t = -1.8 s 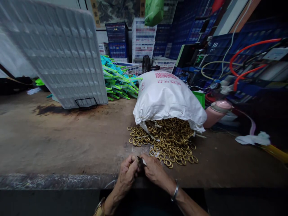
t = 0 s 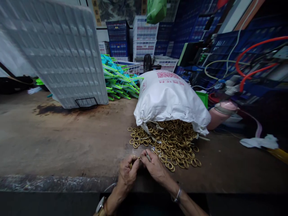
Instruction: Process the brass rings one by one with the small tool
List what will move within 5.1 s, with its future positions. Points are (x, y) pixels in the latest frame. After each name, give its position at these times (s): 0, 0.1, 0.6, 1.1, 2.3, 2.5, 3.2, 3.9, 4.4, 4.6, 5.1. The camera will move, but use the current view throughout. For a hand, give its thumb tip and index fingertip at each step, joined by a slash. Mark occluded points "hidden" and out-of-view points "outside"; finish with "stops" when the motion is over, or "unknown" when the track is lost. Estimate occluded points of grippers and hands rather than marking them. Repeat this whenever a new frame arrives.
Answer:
small white-handled knife: (148, 157) (148, 156) (149, 156) (142, 163) (137, 145) (141, 149) (145, 156) (143, 160) (140, 163) (138, 157) (134, 144)
handful of brass rings: (131, 166) (132, 166) (135, 170) hidden (124, 175) (127, 170) (127, 166) (127, 167) (126, 168) (125, 171) (121, 179)
brass ring: hidden hidden hidden hidden hidden (134, 151) (135, 158) (135, 159) (134, 161) (132, 162) hidden
left hand: (140, 160)/(140, 163) (141, 160)/(141, 163) (138, 160)/(137, 165) (136, 160)/(135, 166) (128, 160)/(127, 164) (131, 157)/(130, 158) (138, 160)/(138, 163) (134, 159)/(133, 165) (135, 162)/(132, 168) (133, 165)/(131, 170) (125, 162)/(127, 164)
right hand: (141, 155)/(143, 160) (141, 155)/(143, 160) (142, 154)/(142, 160) (146, 170)/(139, 167) (139, 147)/(136, 145) (136, 149)/(135, 149) (138, 155)/(140, 159) (142, 161)/(139, 163) (145, 169)/(137, 164) (144, 162)/(138, 158) (136, 145)/(135, 141)

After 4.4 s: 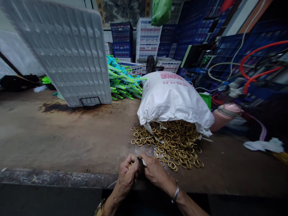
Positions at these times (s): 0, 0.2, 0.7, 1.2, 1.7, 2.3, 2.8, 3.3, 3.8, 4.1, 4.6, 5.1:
small white-handled knife: (143, 161) (140, 156) (137, 143) (137, 147) (142, 145) (149, 156) (149, 157) (151, 154) (149, 153) (149, 156) stops
handful of brass rings: (130, 166) (129, 169) (125, 176) (124, 171) (129, 168) (132, 163) (133, 164) (132, 163) (132, 163) (132, 164) hidden hidden
left hand: (139, 160)/(136, 166) (137, 162)/(134, 168) (129, 159)/(130, 162) (127, 157)/(128, 161) (132, 154)/(131, 153) (140, 159)/(140, 160) (141, 160)/(139, 164) (141, 159)/(139, 163) (142, 158)/(140, 164) (142, 159)/(139, 165) (140, 159)/(139, 165) (138, 159)/(138, 164)
right hand: (148, 168)/(140, 163) (147, 161)/(141, 157) (139, 144)/(137, 140) (141, 148)/(137, 143) (141, 146)/(139, 148) (141, 154)/(143, 162) (142, 155)/(144, 162) (142, 153)/(146, 163) (141, 153)/(144, 161) (140, 156)/(142, 159) stops

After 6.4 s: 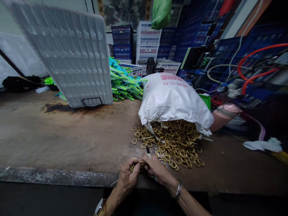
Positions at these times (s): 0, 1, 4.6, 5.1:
small white-handled knife: (149, 154) (146, 161) (176, 154) (165, 148)
left hand: (139, 164)/(141, 166) (140, 158)/(140, 166) unknown
right hand: (141, 155)/(143, 163) (146, 163)/(144, 165) (176, 155)/(176, 147) (166, 151)/(165, 143)

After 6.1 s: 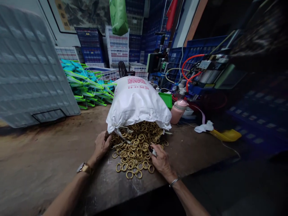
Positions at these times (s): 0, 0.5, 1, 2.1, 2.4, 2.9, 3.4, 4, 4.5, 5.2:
small white-handled knife: (153, 152) (164, 146) (160, 169) (141, 174) (141, 172) (143, 171) (137, 179) (152, 165) (148, 165) (145, 170)
brass ring: hidden hidden hidden (132, 174) (132, 175) (132, 176) (131, 174) (134, 178) (130, 188) hidden
left hand: (111, 136)/(110, 133) (117, 145)/(118, 142) (117, 169)/(117, 164) (131, 179)/(133, 175) (132, 181)/(135, 176) (131, 176)/(132, 184) (131, 176)/(131, 183) (133, 179)/(136, 186) (133, 173)/(134, 180) (137, 174)/(138, 179)
right hand: (152, 151)/(150, 145) (163, 147)/(162, 142) (156, 168)/(155, 162) (134, 173)/(137, 186) (133, 173)/(133, 178) (136, 171)/(133, 176) (141, 185)/(133, 182) (151, 167)/(148, 162) (150, 166)/(147, 162) (138, 169)/(140, 173)

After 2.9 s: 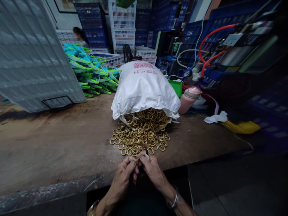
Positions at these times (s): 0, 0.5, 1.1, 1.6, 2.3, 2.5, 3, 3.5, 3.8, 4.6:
small white-handled knife: (147, 155) (141, 163) (156, 152) (153, 151) (150, 155) (149, 155) (144, 160) (157, 150) (153, 153) (150, 152)
brass ring: (137, 160) (136, 158) (138, 162) (134, 169) hidden hidden hidden hidden (131, 172) hidden
brass ring: hidden hidden hidden hidden (141, 155) (140, 156) (139, 156) (138, 157) (137, 160) hidden
left hand: (135, 160)/(137, 166) (136, 159)/(136, 166) (138, 162)/(140, 168) (137, 157)/(138, 163) (142, 158)/(142, 162) (141, 156)/(142, 164) (142, 159)/(140, 163) (140, 158)/(142, 166) (137, 157)/(139, 157) (141, 161)/(144, 160)
right hand: (140, 155)/(138, 160) (145, 167)/(137, 164) (156, 153)/(152, 149) (155, 152)/(151, 148) (142, 153)/(145, 157) (143, 152)/(145, 157) (147, 163)/(141, 161) (156, 151)/(153, 148) (152, 154)/(151, 150) (141, 156)/(142, 157)

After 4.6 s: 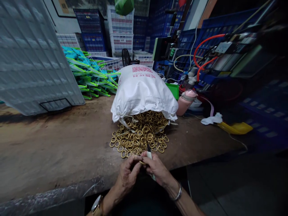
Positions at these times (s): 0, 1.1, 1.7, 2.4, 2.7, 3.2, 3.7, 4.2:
small white-handled knife: (149, 154) (143, 162) (152, 153) (149, 149) (145, 155) (146, 152) (146, 155) (140, 161)
brass ring: (142, 163) (138, 158) (133, 161) (131, 168) hidden hidden hidden hidden
left hand: (141, 163)/(144, 161) (140, 159)/(138, 164) (134, 159)/(136, 164) (136, 157)/(135, 160) (138, 155)/(138, 159) (139, 156)/(138, 160) (136, 156)/(136, 163) (134, 156)/(134, 160)
right hand: (141, 158)/(142, 159) (147, 166)/(140, 164) (152, 153)/(150, 153) (149, 151)/(147, 150) (140, 155)/(138, 156) (139, 151)/(139, 158) (137, 154)/(137, 158) (141, 163)/(136, 163)

